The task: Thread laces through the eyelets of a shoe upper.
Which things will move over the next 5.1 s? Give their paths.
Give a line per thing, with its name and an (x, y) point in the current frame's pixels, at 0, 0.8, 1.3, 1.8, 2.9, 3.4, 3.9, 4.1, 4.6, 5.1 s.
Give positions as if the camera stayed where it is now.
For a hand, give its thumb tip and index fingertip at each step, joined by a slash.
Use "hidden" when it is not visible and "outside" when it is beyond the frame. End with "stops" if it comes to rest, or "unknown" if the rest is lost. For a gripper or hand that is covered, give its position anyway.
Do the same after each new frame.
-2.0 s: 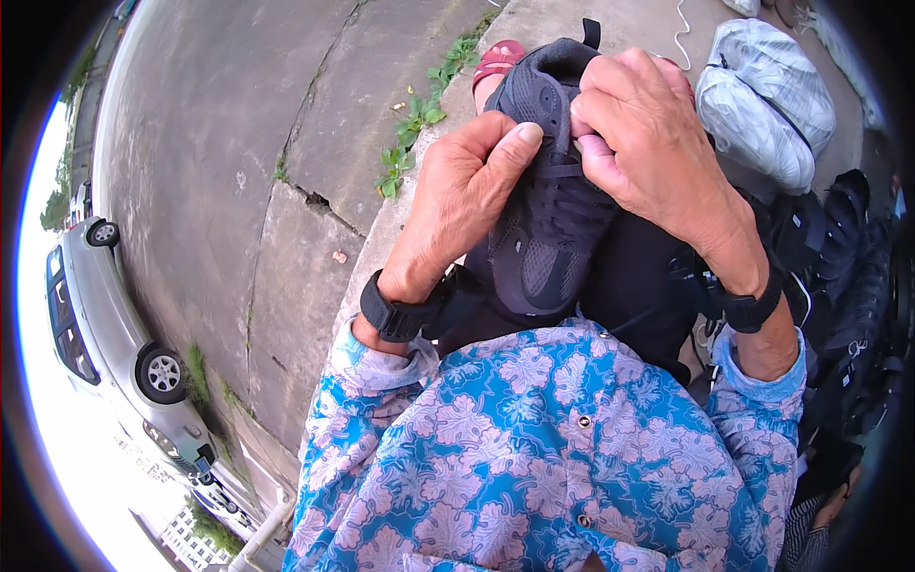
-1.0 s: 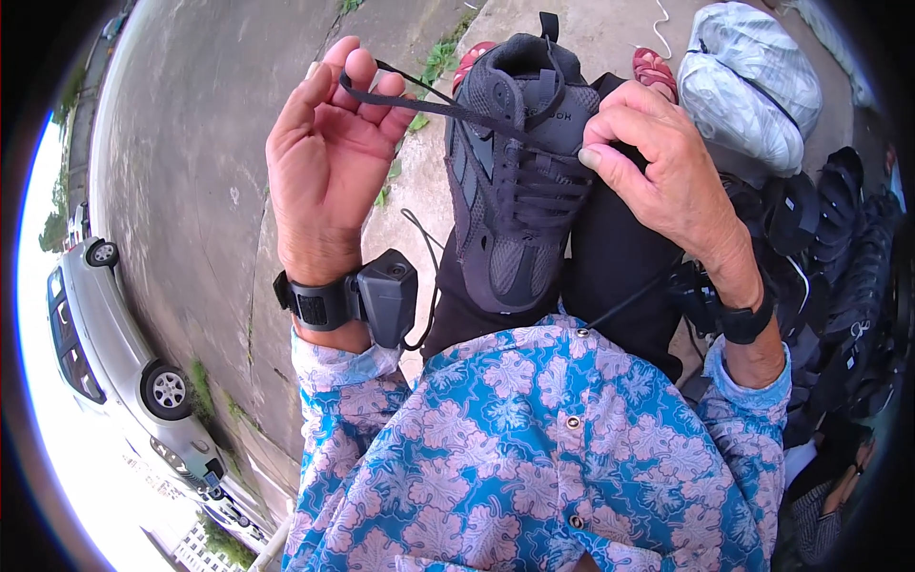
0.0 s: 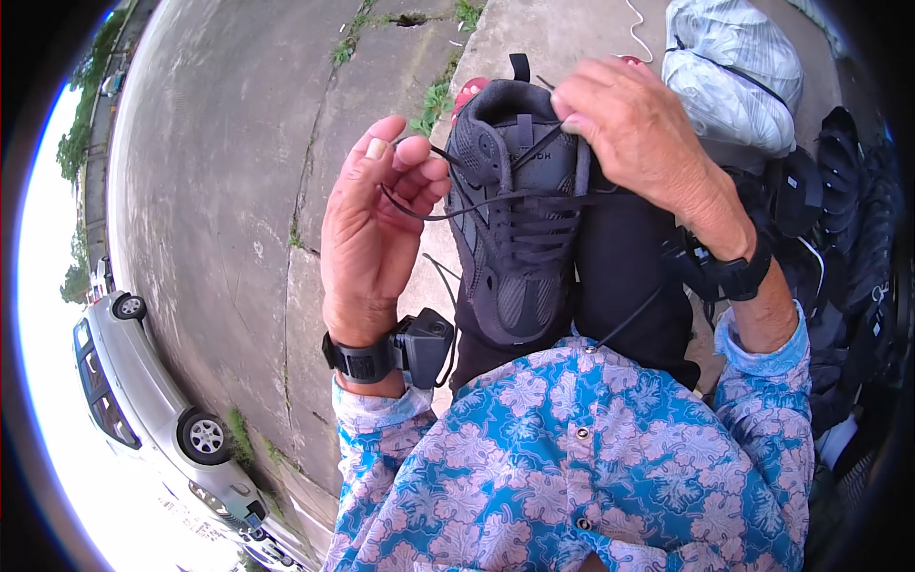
black shoe upper: (516, 214) (517, 214) (524, 212) (541, 230) (519, 217) (517, 210) (508, 216) (508, 216) (513, 221) (514, 209)
black shoelace: (508, 197) (520, 186) (542, 197) (583, 197) (529, 199) (515, 182) (501, 214) (504, 212) (511, 206) (541, 184)
left hand: (374, 146)/(398, 119) (402, 167)/(407, 113) (416, 157)/(445, 133) (566, 177)/(562, 168) (438, 114)/(440, 117) (216, 110)/(224, 111) (478, 209)/(463, 224) (476, 218)/(462, 229) (497, 106)/(498, 79) (454, 142)/(423, 147)
right hand: (580, 111)/(580, 104) (640, 116)/(647, 114) (676, 100)/(678, 95) (606, 193)/(610, 186) (613, 230)/(614, 215) (632, 218)/(642, 203) (539, 184)/(535, 175) (553, 159)/(541, 142) (536, 142)/(521, 128) (681, 197)/(674, 170)

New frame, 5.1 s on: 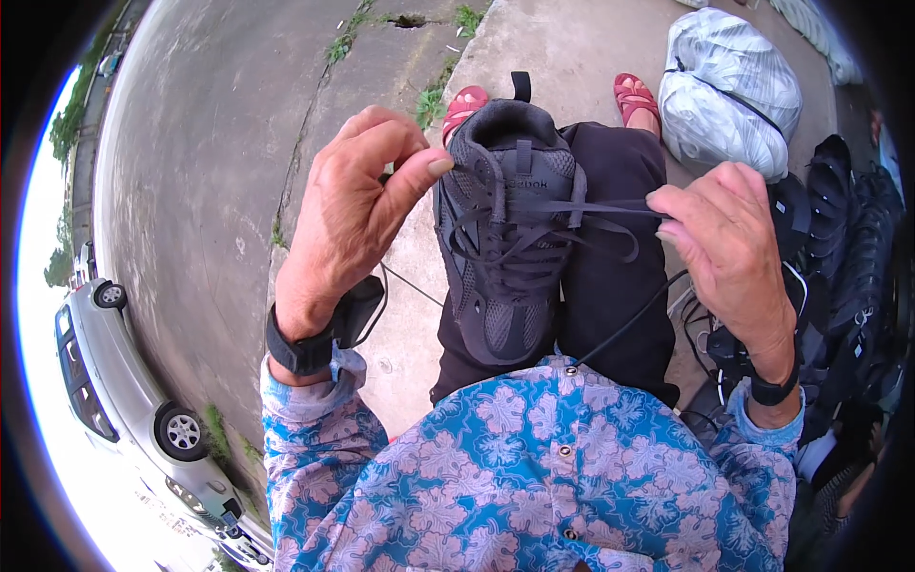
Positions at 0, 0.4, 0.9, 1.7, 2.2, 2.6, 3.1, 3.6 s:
black shoelace: (536, 212) (528, 208) (533, 201) (510, 221) (510, 223) (501, 218) (451, 188) (484, 208)
left hand: (451, 164)/(417, 166) (360, 205)/(354, 197) (300, 172)/(319, 145) (391, 200)/(417, 237) (419, 193)/(459, 206) (344, 183)/(359, 189) (251, 198)/(256, 171) (354, 153)/(370, 136)
right hand: (674, 229)/(670, 204) (726, 219)/(724, 205) (764, 194)/(752, 174) (594, 206)/(609, 202) (589, 204)/(605, 204) (589, 205)/(597, 195) (603, 209)/(598, 183) (594, 207)/(590, 178)

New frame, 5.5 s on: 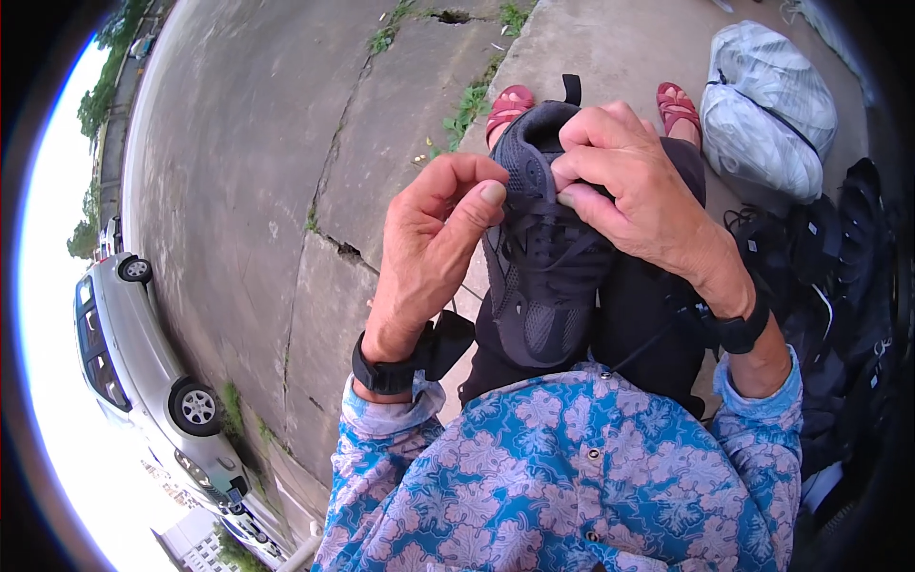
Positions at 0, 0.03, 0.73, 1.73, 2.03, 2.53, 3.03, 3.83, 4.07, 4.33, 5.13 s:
black shoe upper: (548, 240) (544, 241) (553, 240) (563, 236) (558, 236) (573, 250) (570, 265) (561, 235) (560, 236) (558, 236) (513, 206)
black shoelace: (546, 232) (542, 233) (542, 213) (558, 219) (557, 219) (616, 237) (623, 250) (565, 230) (563, 234) (560, 237) (525, 191)
left hand: (500, 187)/(503, 176) (500, 187)/(504, 176) (474, 188)/(480, 170) (441, 152)/(454, 152) (457, 155)/(470, 153) (606, 198)/(597, 192) (604, 201)/(597, 201) (524, 205)/(490, 212) (492, 234)/(479, 247) (476, 248)/(467, 265) (467, 131)/(449, 120)
right hand: (572, 193)/(571, 184) (568, 198)/(565, 189) (585, 186)/(586, 175) (640, 167)/(643, 166) (649, 156)/(655, 159) (663, 201)/(674, 194) (634, 218)/(645, 212) (637, 229)/(634, 224) (636, 239)/(634, 236) (632, 238)/(643, 244) (713, 197)/(709, 186)

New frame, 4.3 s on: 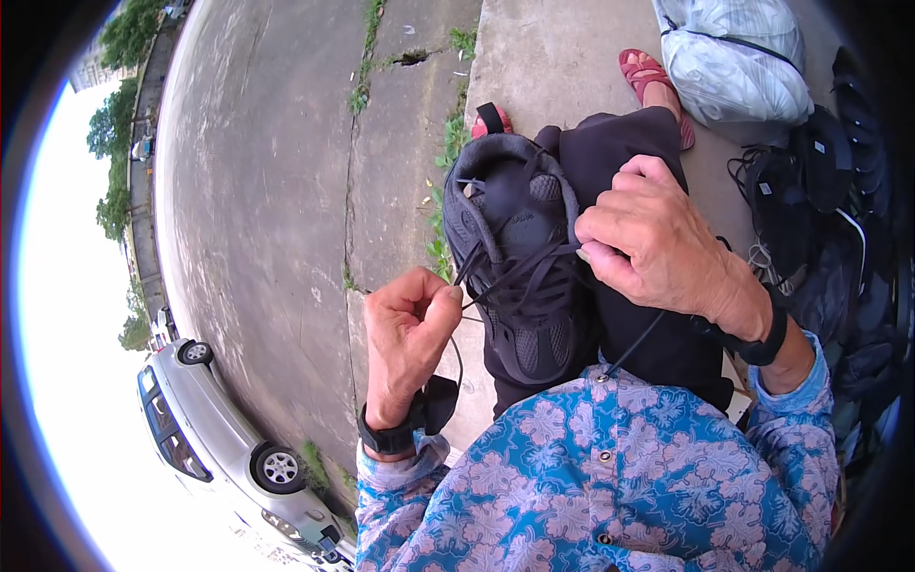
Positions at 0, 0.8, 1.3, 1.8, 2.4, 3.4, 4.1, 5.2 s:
black shoe upper: (518, 260) (479, 241) (246, 208) (120, 284) (88, 312) (510, 343) (290, 219) (478, 135)
black shoelace: (520, 260) (487, 224) (203, 207) (48, 372) hidden (431, 453) (263, 316) hidden
black shoe upper: hidden (549, 168) (549, 168) (456, 134) (412, 195) (659, 423) (646, 443) (692, 283)
left hand: (450, 290)/(448, 306) (410, 193)/(405, 181) (148, 264)/(137, 227) (58, 394)/(56, 333) (104, 416)/(78, 369) (599, 189)/(670, 101) (253, 202)/(297, 118) (478, 260)/(469, 210)
right hand: (593, 240)/(606, 242) (672, 166)/(666, 155) (629, 115)/(614, 108) (523, 131)/(528, 126) (434, 134)/(435, 133) (728, 446)/(674, 329) (672, 396)/(609, 352) (725, 276)/(715, 203)

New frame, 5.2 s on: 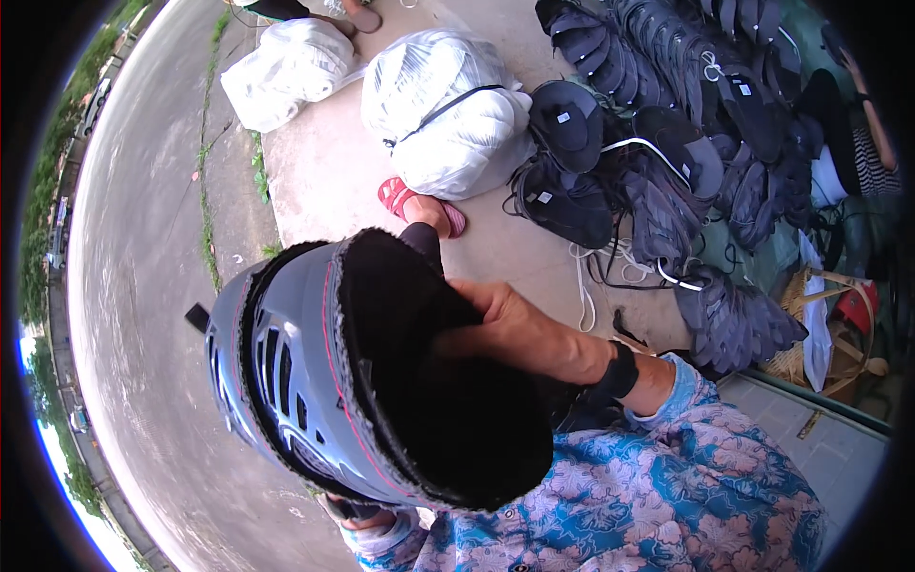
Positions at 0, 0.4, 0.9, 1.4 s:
black shoe upper: (272, 365) (418, 210) (580, 137) (576, 126)
black shoe upper: (422, 372) (498, 242) (605, 124) (589, 105)
left hand: (343, 430)/(321, 399) (279, 365)/(289, 358) (349, 335)/(350, 333) (332, 336)/(333, 334)
right hand: (438, 350)/(403, 310) (540, 207)/(525, 177) (626, 137)/(624, 137) (609, 115)/(618, 113)

